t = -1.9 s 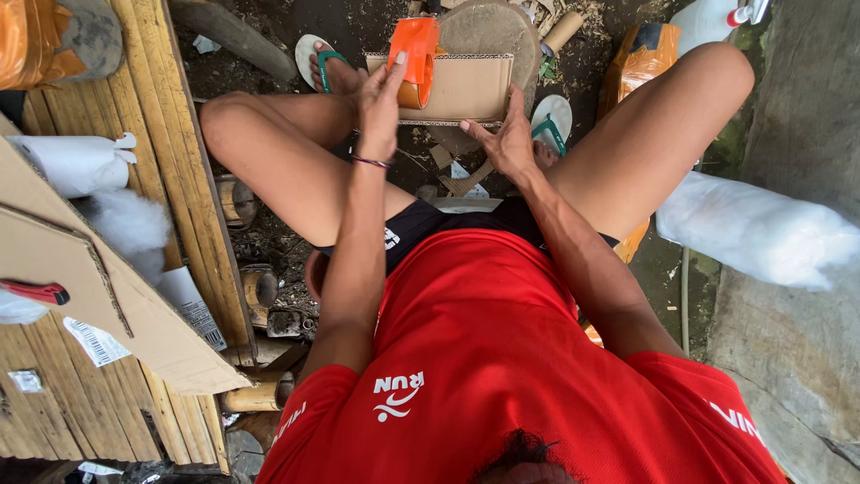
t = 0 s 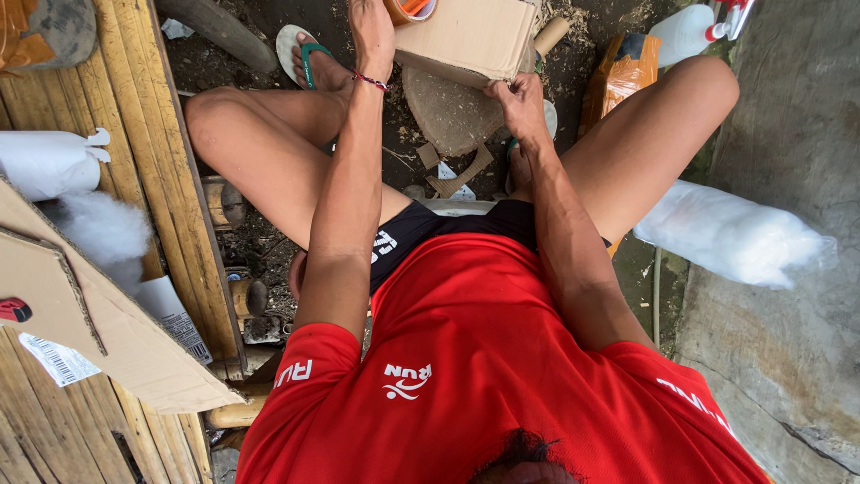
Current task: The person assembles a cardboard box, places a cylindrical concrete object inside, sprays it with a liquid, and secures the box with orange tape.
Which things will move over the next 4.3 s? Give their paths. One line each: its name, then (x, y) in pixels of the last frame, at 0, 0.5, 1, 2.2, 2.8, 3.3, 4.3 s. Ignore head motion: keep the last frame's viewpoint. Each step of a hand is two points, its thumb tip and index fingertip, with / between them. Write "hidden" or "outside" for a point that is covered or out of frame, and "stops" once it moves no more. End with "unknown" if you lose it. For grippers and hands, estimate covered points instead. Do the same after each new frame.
small cardboard box: (468, 36) (462, 32) (464, 33) (450, 43) (441, 27) stops
orange tape dispenser: hidden hidden (425, 18) (434, 133) (432, 118) (435, 125) (428, 111)
right hand: (490, 80)/(487, 88) (443, 81)/outside (452, 82)/outside (470, 87)/outside (426, 72)/outside (424, 78)/outside (424, 64)/outside

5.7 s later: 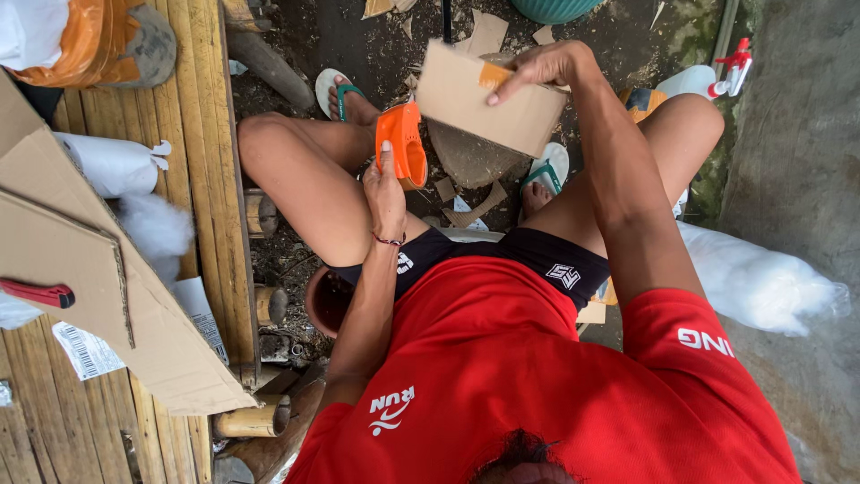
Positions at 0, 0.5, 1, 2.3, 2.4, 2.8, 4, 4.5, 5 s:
small cardboard box: (489, 101) (487, 94) (490, 97) (492, 62) (493, 60) (494, 61) (483, 71) (494, 62) (490, 77)
orange tape dispenser: (402, 144) (412, 135) (432, 135) (431, 98) (432, 101) (431, 100) (421, 133) (425, 141) (400, 147)
left hand: (384, 145)/(402, 147) (396, 137)/(411, 136) (424, 162)/(425, 154) (424, 115)/(418, 128) (425, 116)/(420, 126) (423, 117)/(421, 125) (416, 139)/(402, 141) (405, 129)/(415, 149) (385, 149)/(400, 152)
right hand: (494, 110)/(499, 85) (485, 143)/(511, 45) (471, 103)/(497, 36) outside outside (479, 5)/(463, 6) (449, 104)/(459, 9) (426, 86)/(464, 3) (475, 130)/(493, 22)

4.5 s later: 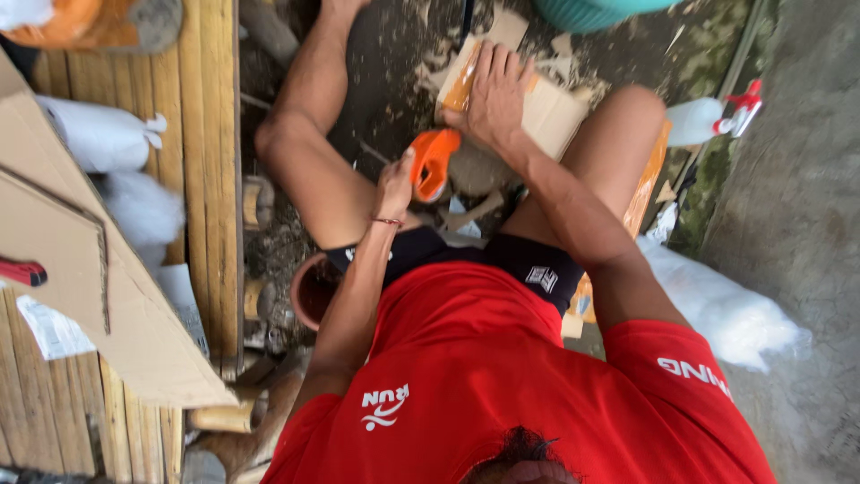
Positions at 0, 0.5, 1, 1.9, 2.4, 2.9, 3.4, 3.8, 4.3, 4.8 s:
small cardboard box: (513, 101) (508, 116) (499, 139) (533, 115) (533, 115) (533, 115) (529, 112) (530, 118) (520, 118) (516, 114)
orange tape dispenser: (431, 164) (408, 171) (420, 194) (524, 210) (532, 222) (529, 183) (524, 182) (522, 187) (485, 216) (492, 204)
left hand: (413, 150)/(420, 169) (393, 173)/(406, 175) (412, 211)/(424, 203) (512, 235)/(499, 219) (519, 246)/(503, 238) (522, 195)/(512, 200) (515, 199)/(503, 196) (514, 198)/(505, 199) (477, 225)/(465, 219) (483, 207)/(481, 216)
right hand: (442, 114)/(492, 39) (486, 166)/(519, 64) (479, 168)/(538, 81) (588, 170)/(563, 172) (570, 187)/(563, 185) (580, 102)/(580, 109) (564, 163)/(573, 105) (527, 183)/(574, 118) (534, 182)/(577, 107) (509, 170)/(579, 111)

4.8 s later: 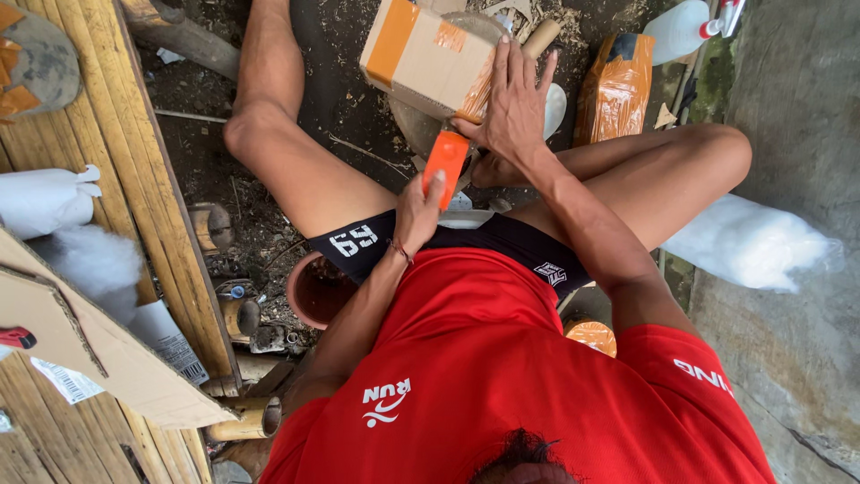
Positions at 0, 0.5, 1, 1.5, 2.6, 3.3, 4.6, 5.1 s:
small cardboard box: (434, 60) (430, 63) (404, 54) (395, 50) (397, 48) (421, 57) (408, 63) (402, 67)
orange tape dispenser: (445, 165) (412, 174) (357, 169) (358, 160) (382, 128) (385, 118) (366, 163) (378, 148)
left hand: (434, 171)/(438, 180) (402, 196)/(407, 195) (355, 198)/(357, 192) (353, 190)/(356, 175) (375, 162)/(375, 156) (381, 138)/(384, 143) (362, 179)/(360, 186) (378, 155)/(367, 157)
right hand: (454, 125)/(511, 39) (461, 134)/(506, 35) (445, 128)/(449, 37) (424, 101)/(433, 34) (429, 52)/(429, 56) (456, 8)/(443, 3) (427, 125)/(441, 20) (392, 114)/(434, 26)

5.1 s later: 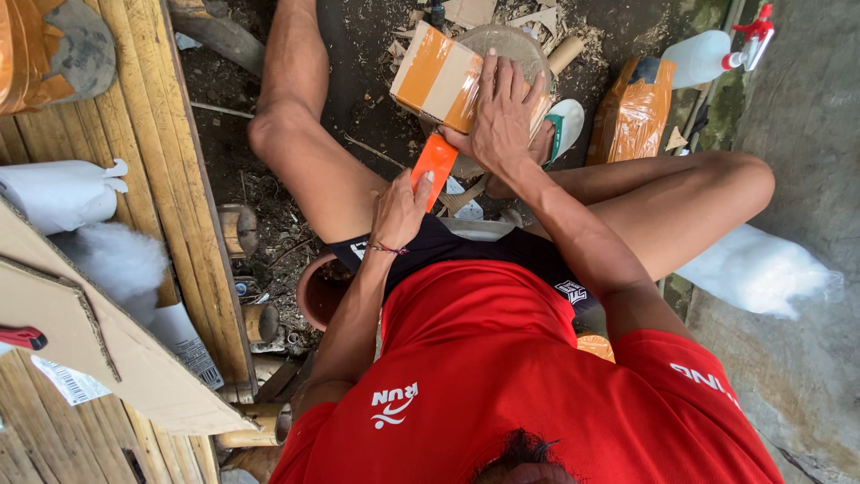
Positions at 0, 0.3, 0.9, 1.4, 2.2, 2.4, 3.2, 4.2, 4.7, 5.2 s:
small cardboard box: (460, 87) (468, 93) (567, 133) (515, 202) (593, 238) (707, 209) (827, 170) (761, 130) (770, 138) (733, 128)
orange tape dispenser: (433, 168) (441, 179) (471, 120) (489, 140) (532, 188) (532, 188) (485, 131) (16, 364) (88, 344) (88, 344)
left hand: (428, 174)/(412, 173) (451, 185)/(435, 187) (485, 135)/(473, 119) (518, 252)/(509, 195) (556, 334)/(519, 209) (543, 228)/(479, 129) (491, 169)/(481, 143) (94, 368)/outside (74, 141)/(95, 136) (26, 113)/(59, 95)
right hand: (442, 132)/(499, 50) (451, 137)/(504, 58) (550, 178)/(628, 102) (517, 243)/(557, 152) (559, 270)/(548, 236) (688, 264)/(695, 212) (826, 229)/(821, 162) (732, 192)/(757, 121) (733, 198)/(763, 126) (697, 183)/(733, 119)

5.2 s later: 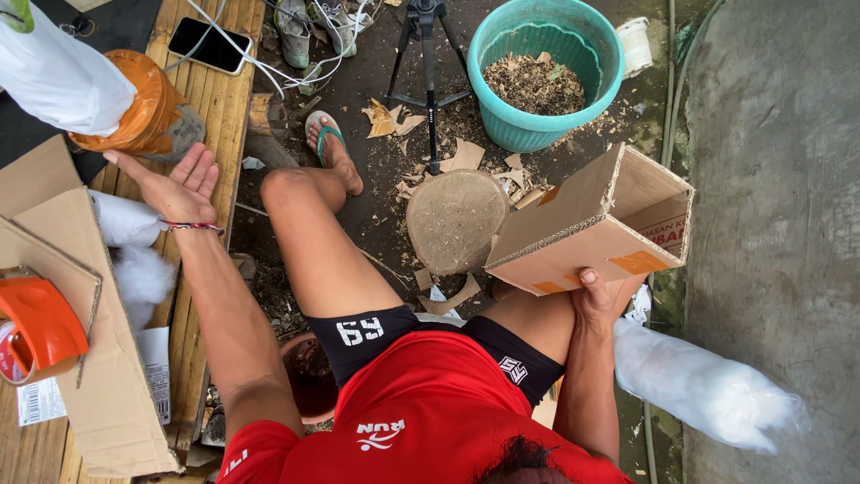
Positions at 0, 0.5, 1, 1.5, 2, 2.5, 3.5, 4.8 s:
small cardboard box: (594, 225) (564, 211) (435, 182) (449, 202) stops
concrete-potted plant wrapped in orange tape and white paper: (94, 91) (119, 99) (114, 112) (253, 185) (418, 283) (432, 289) (375, 238) (411, 274)
left hand: (109, 161)/(135, 165) (135, 144)/(139, 148) (140, 156)/(129, 143) (260, 227)/(263, 206) (397, 302)/(361, 252) (362, 291)/(357, 256) (299, 245)/(326, 216) (363, 253)/(407, 247)
right hand: (589, 273)/(616, 232) (527, 253)/(603, 215) (434, 229)/(483, 168) (437, 248)/(496, 188) (491, 251)/(454, 238) (469, 281)/(441, 258) (549, 228)/(520, 200) (411, 209)/(392, 191)

